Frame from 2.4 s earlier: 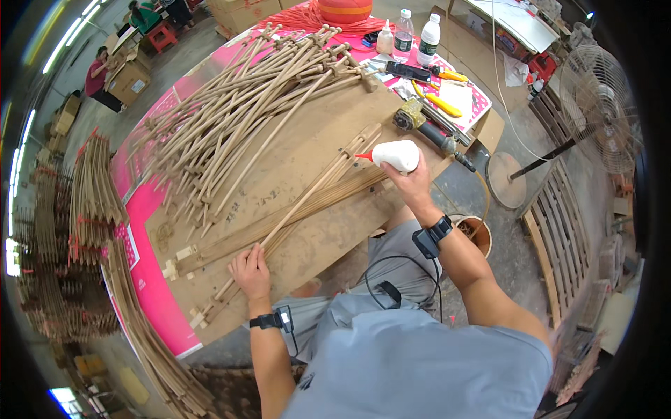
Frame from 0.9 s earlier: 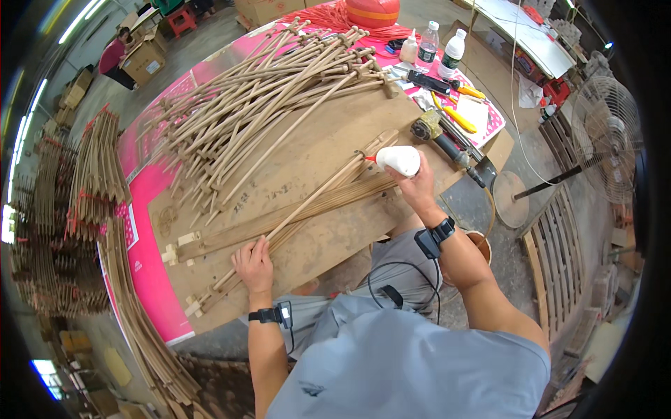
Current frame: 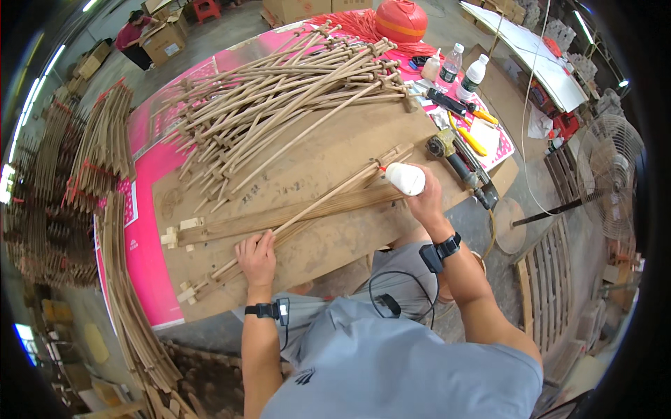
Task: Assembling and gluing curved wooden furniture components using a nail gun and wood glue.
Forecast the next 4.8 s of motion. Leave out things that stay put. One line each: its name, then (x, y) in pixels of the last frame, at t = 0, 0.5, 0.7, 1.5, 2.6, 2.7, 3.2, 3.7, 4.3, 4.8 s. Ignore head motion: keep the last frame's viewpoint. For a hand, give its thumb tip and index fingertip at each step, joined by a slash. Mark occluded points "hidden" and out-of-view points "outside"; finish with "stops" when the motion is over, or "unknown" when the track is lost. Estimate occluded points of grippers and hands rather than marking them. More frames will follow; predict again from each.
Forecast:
white glue bottle with red nozzle: (404, 178) (373, 213) (355, 215) (349, 214) (226, 279) (220, 281) (222, 282) (227, 287) (232, 285) (286, 240)
left hand: (273, 239)/(270, 233) (274, 238)/(272, 231) (276, 237)/(273, 232) (279, 237)/(275, 230) (286, 234)/(277, 218) (285, 234)/(276, 218) (286, 237)/(274, 219) (286, 238)/(274, 212) (290, 234)/(281, 214) (285, 231)/(280, 219)
right hand: (398, 184)/(411, 166) (368, 224)/(379, 197) (356, 223)/(360, 198) (351, 219)/(358, 193) (252, 278)/(241, 250) (247, 280)/(235, 252) (250, 273)/(229, 256) (256, 283)/(233, 262) (263, 279)/(237, 262) (306, 236)/(304, 215)

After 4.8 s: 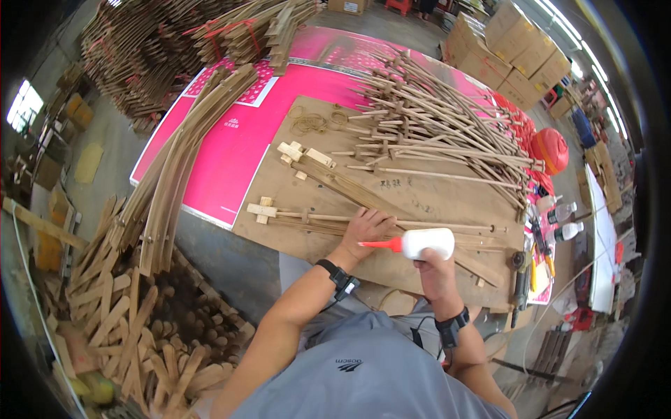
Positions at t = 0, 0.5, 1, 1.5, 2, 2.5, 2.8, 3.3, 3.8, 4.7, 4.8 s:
white glue bottle with red nozzle: (424, 244) (435, 270) (441, 270) stops
yellow pneumatic nail gun: (520, 272) (520, 272) (520, 272) (520, 272) (520, 272) (517, 270) (534, 261) (479, 241) (472, 239) (463, 237) (465, 237)
left hand: (388, 231)/(394, 219) (383, 230)/(386, 222) (366, 227)/(370, 221) (370, 228)/(373, 223) (373, 229)/(377, 223) (374, 233)/(378, 227) (378, 234)/(380, 228) (380, 236)/(383, 229) stops
right hand: (422, 250)/(425, 234) (441, 268)/(421, 270) (439, 272)/(418, 284) (498, 287)/(479, 293) (505, 278)/(519, 273) (509, 274)/(521, 268) (524, 265)/(529, 265) (464, 253)/(465, 236) (462, 252)/(460, 236) (452, 249)/(449, 234) (453, 249)/(450, 234)

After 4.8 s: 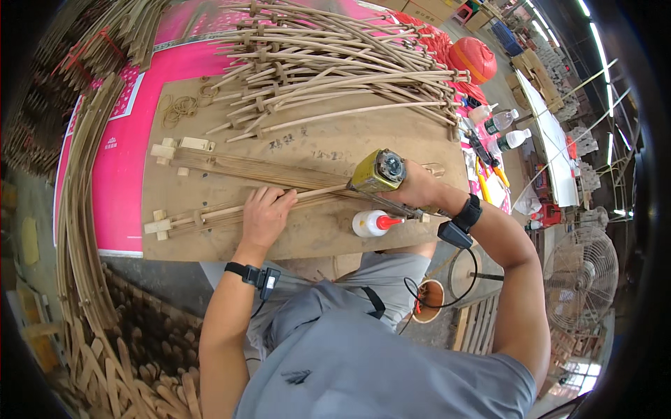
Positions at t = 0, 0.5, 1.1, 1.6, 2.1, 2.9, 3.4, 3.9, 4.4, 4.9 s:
yellow pneumatic nail gun: (387, 179) (384, 172) (372, 180) (384, 179) (463, 173) (468, 189) stops
long wooden rod with small end blocks: (338, 114) (338, 114) (338, 114) (338, 114) (338, 114) (370, 108) (354, 168) (324, 184) (323, 178) (309, 173)
left hand: (294, 202)/(294, 193) (293, 200)/(293, 193) (293, 201)/(293, 193) (295, 199)/(294, 191) (292, 202)/(292, 188) (294, 127)/(295, 114) (268, 168)/(270, 158) (281, 184)/(281, 174) (306, 181)/(307, 173) (294, 174)/(295, 168)
right hand: (379, 194)/(371, 177) (377, 186)/(370, 167) (367, 196)/(362, 179) (374, 197)/(369, 173) (461, 191)/(464, 172) (423, 237)/(433, 218) (416, 225)/(427, 207) (416, 203)/(419, 193) (422, 203)/(421, 198) (414, 201)/(413, 194)

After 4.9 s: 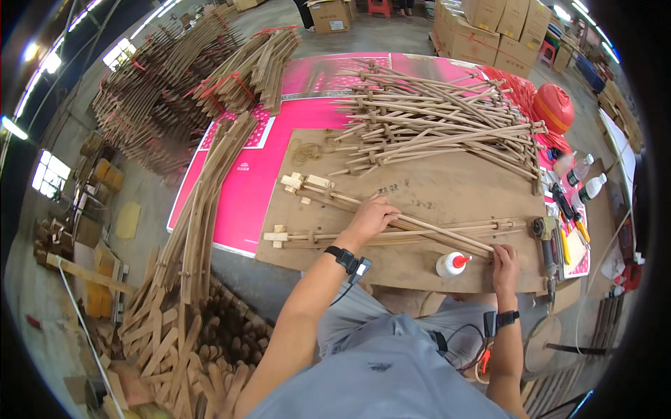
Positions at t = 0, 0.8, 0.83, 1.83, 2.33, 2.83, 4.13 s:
white glue bottle with red nozzle: (452, 264) (452, 264) (452, 264) (452, 264) (461, 261) (527, 282) (520, 272)
long wooden rod with small end blocks: (409, 220) (406, 221) (408, 222) (430, 227) (430, 229) (426, 226) (425, 224)
right hand: (497, 254)/(496, 247) (494, 255)/(493, 248) (494, 256)/(493, 249) (455, 266)/(418, 282) (461, 256)/(444, 254) (505, 284)/(528, 278) (504, 272)/(520, 269)

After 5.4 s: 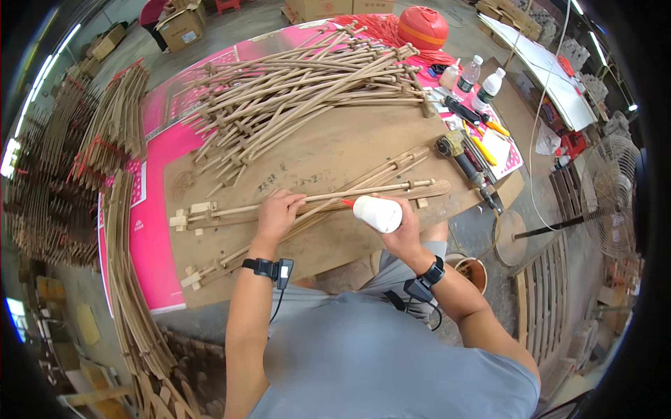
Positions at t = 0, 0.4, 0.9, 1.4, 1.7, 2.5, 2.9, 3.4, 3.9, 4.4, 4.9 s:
white glue bottle with red nozzle: (376, 213) (371, 210) (375, 204) (368, 207) (370, 210) (241, 216) (227, 223) (227, 219) (228, 214) (372, 207) (360, 228)
long wooden rod with small end blocks: (318, 198) (317, 196) (314, 197) (313, 196) (314, 197) (304, 196) (302, 188) (302, 186) (305, 188) (319, 195) (318, 199)
left hand: (300, 203)/(300, 198) (303, 201)/(302, 196) (305, 202)/(306, 197) (307, 200)/(308, 195) (308, 200)/(308, 195) (317, 202)/(314, 190) (322, 194)/(320, 179) (323, 194)/(322, 175) (323, 198)/(323, 180) (315, 206)/(317, 199) (297, 206)/(300, 200)
right hand: (366, 223)/(382, 200) (367, 217)/(374, 193) (367, 217)/(383, 192) (365, 215)/(378, 192) (366, 220)/(379, 196) (260, 224)/(254, 194) (252, 225)/(236, 202) unknown

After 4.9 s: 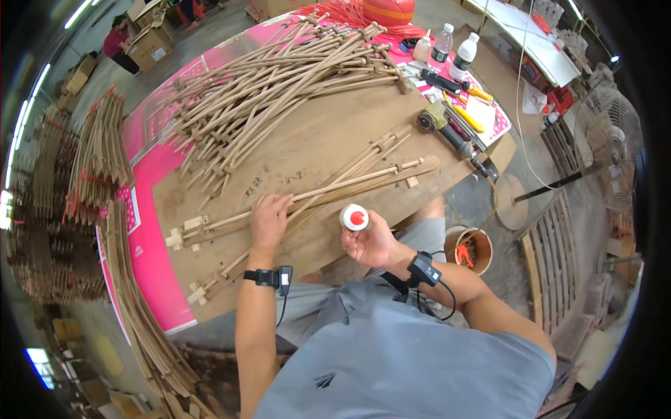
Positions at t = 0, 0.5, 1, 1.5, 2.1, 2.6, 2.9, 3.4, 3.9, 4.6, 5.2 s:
yellow pneumatic nail gun: (446, 130) (446, 130) (446, 130) (447, 128) (449, 104) (363, 169) (356, 172) (356, 170) (359, 172) (361, 174) (366, 174)
right hand: (361, 209)/(348, 222) (367, 213)/(352, 236) (424, 184)/(413, 207) (445, 145)/(452, 124) (446, 118)/(450, 107) (366, 185)/(361, 173) (361, 187)/(355, 176) (362, 184)/(359, 176) (367, 184)/(363, 173) (365, 189)/(360, 177) (368, 189)/(363, 177)

